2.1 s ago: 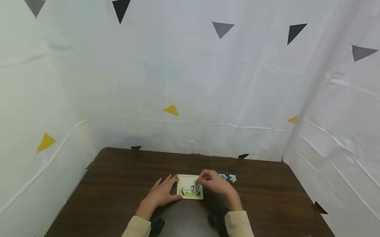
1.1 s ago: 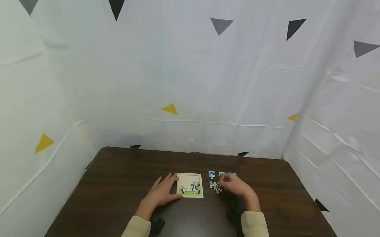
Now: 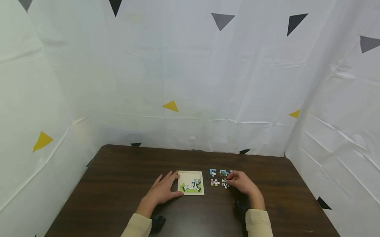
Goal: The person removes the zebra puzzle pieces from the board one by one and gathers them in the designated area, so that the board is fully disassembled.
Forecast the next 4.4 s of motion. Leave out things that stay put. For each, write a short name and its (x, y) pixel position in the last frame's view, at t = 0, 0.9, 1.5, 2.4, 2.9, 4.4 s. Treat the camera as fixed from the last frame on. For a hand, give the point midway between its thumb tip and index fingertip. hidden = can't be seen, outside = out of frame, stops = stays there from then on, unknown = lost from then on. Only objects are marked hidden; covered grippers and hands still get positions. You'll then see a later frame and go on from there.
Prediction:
blue and white puzzle piece: (197, 182) (197, 182) (197, 182) (197, 183) (200, 181) (236, 184)
right hand: (227, 177) (207, 177) (200, 179) (202, 178) (206, 177) (239, 178)

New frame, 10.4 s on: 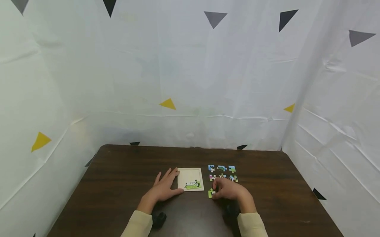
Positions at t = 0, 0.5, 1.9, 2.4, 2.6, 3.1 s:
green and white edge puzzle piece: (191, 186) (191, 186) (188, 188) (188, 201) stops
right hand: (214, 189) (216, 187) (192, 183) (192, 184) (192, 183) (192, 191)

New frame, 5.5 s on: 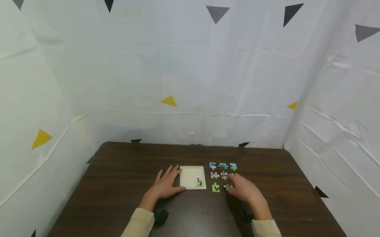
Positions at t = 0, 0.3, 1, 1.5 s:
right hand: (227, 184) (226, 184) (229, 184) (214, 180)

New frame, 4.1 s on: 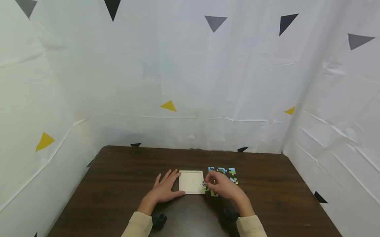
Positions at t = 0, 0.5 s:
green corner puzzle piece with zebra leg: (205, 187) (222, 186)
right hand: (207, 180) (222, 179)

